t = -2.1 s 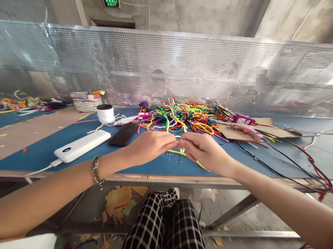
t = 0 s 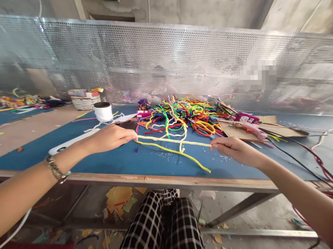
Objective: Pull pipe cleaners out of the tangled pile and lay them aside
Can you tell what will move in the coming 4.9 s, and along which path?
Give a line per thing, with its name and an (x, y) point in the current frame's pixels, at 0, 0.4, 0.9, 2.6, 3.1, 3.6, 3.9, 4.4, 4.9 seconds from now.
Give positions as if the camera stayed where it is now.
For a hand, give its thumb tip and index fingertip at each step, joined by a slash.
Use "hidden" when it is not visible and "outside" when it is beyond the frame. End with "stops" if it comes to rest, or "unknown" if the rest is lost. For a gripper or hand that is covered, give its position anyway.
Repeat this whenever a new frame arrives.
pale yellow pipe cleaner: (174, 141) (171, 136) (168, 133) (154, 154) (157, 157) (163, 135) (163, 121) (198, 136) (171, 138)
left hand: (134, 140)/(136, 145) (134, 124)/(139, 130) (134, 114)/(135, 118) (124, 111)/(125, 114) (134, 108)/(135, 111) (120, 97)/(124, 102) (145, 99)/(149, 103) (158, 107)/(152, 118) (150, 140)/(137, 144)
right hand: (212, 145)/(211, 153) (208, 147)/(205, 155) (204, 149)/(199, 154) unknown

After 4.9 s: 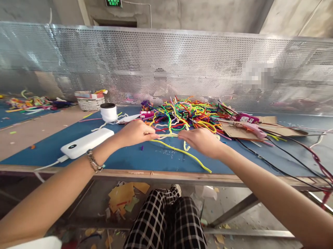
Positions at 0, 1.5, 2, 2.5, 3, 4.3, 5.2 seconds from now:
pale yellow pipe cleaner: (176, 136) (182, 152) (181, 152) (183, 150) (182, 152) (176, 145) (176, 145)
bright yellow pipe cleaner: hidden hidden hidden hidden hidden (170, 130) (175, 107)
left hand: (156, 137)/(145, 140) (180, 155)/(177, 159) (175, 157)/(176, 161) (152, 152)/(154, 155) (141, 145)/(140, 151) (164, 135)/(162, 133) (167, 116)/(175, 121)
right hand: (183, 137)/(182, 139) (195, 157)/(194, 165) (199, 151)/(206, 161) (218, 154)/(229, 166) (219, 162)/(228, 175) (173, 131)/(167, 129) (167, 127)/(163, 127)

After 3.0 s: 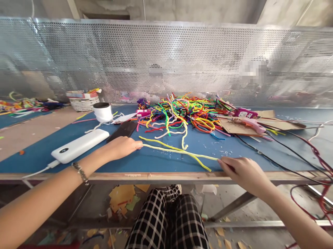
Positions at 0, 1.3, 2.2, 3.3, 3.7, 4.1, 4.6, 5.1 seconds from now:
pale yellow pipe cleaner: (180, 152) (174, 145) stops
bright yellow pipe cleaner: hidden (168, 128) (171, 104) (168, 121) (167, 115) (165, 116) (167, 122) (168, 124)
left hand: (138, 146)/(136, 152) (161, 134)/(159, 132) (163, 114)/(172, 120) (165, 122)/(168, 128) (161, 112)/(165, 119) (154, 109)/(156, 118) (167, 126)/(167, 122) (166, 125)/(158, 131)
right hand: (219, 161)/(228, 173) (171, 130)/(164, 127) (164, 126)/(159, 126) (170, 123)/(170, 128) (173, 119)/(173, 124) (174, 120)/(175, 125) (167, 125)/(170, 128) (173, 123)/(172, 125)

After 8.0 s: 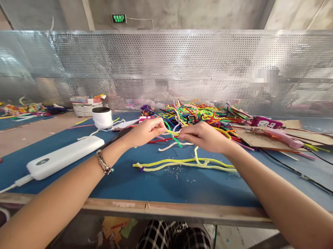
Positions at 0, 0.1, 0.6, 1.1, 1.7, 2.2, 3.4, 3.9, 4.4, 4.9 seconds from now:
bright yellow pipe cleaner: (173, 133) (173, 131) (176, 123) (177, 124) (176, 133) (169, 122) (154, 116) (170, 134) (171, 137) (173, 132)
left hand: (167, 129)/(161, 134) (166, 128)/(160, 132) (165, 125)/(159, 127) (171, 137)/(172, 128) (171, 132)/(166, 137) (161, 121)/(154, 124) (149, 114)/(145, 119) (172, 132)/(165, 137) (165, 137)/(158, 140) (156, 134)/(148, 137)
right hand: (181, 137)/(184, 144) (183, 134)/(185, 142) (190, 126)/(194, 134) (184, 128)/(185, 136) (183, 132)/(183, 138) (188, 126)/(190, 135) (219, 101)/(213, 102) (176, 134)/(174, 138) (186, 136)/(185, 143) (196, 133)/(197, 140)

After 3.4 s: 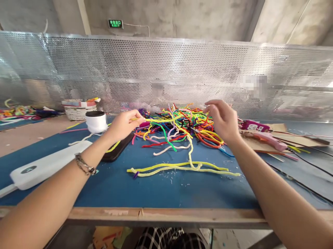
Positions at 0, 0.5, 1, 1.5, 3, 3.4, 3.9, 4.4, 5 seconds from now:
bright yellow pipe cleaner: (148, 120) (164, 138) (165, 141) (167, 137) (180, 119) (185, 124) (202, 106) (177, 128) (183, 163)
left hand: (143, 119)/(139, 123) (166, 136)/(160, 141) (159, 141)/(152, 144) (151, 138)/(143, 141) (153, 128)/(152, 116) (159, 131)/(151, 132) (158, 129)/(153, 129) (169, 130)/(175, 128) (153, 168)/(159, 175)
right hand: (210, 107)/(204, 108) (170, 138)/(168, 142) (179, 140)/(179, 146) (189, 137)/(190, 144) (205, 124)/(210, 131) (208, 125)/(209, 134) (213, 119)/(216, 129) (185, 134)/(182, 149) (217, 164)/(217, 179)

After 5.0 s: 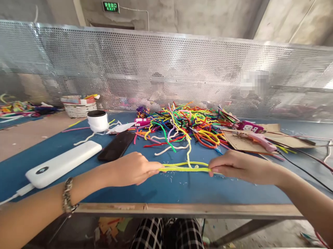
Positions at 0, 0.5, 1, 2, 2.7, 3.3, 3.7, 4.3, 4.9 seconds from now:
bright yellow pipe cleaner: (182, 169) (179, 175) (175, 177) stops
kinked pale yellow pipe cleaner: (188, 139) (188, 139) (188, 139) (187, 141) (215, 113) (232, 155) (172, 148) (171, 170) (170, 171)
left hand: (156, 171)/(161, 176) (146, 177)/(141, 182) (138, 183)/(122, 184) (155, 172)/(153, 164) (164, 179)/(166, 157) (171, 155)/(165, 136) (173, 154)/(162, 154) (167, 171)/(162, 182) (163, 168)/(159, 178)
right hand: (211, 170)/(210, 181) (217, 175)/(215, 184) (219, 176)/(226, 185) (188, 167)/(182, 164) (227, 98)/(215, 101) (173, 146)/(171, 145) (171, 153)/(172, 158) (176, 177)/(173, 186) (181, 173)/(182, 180)

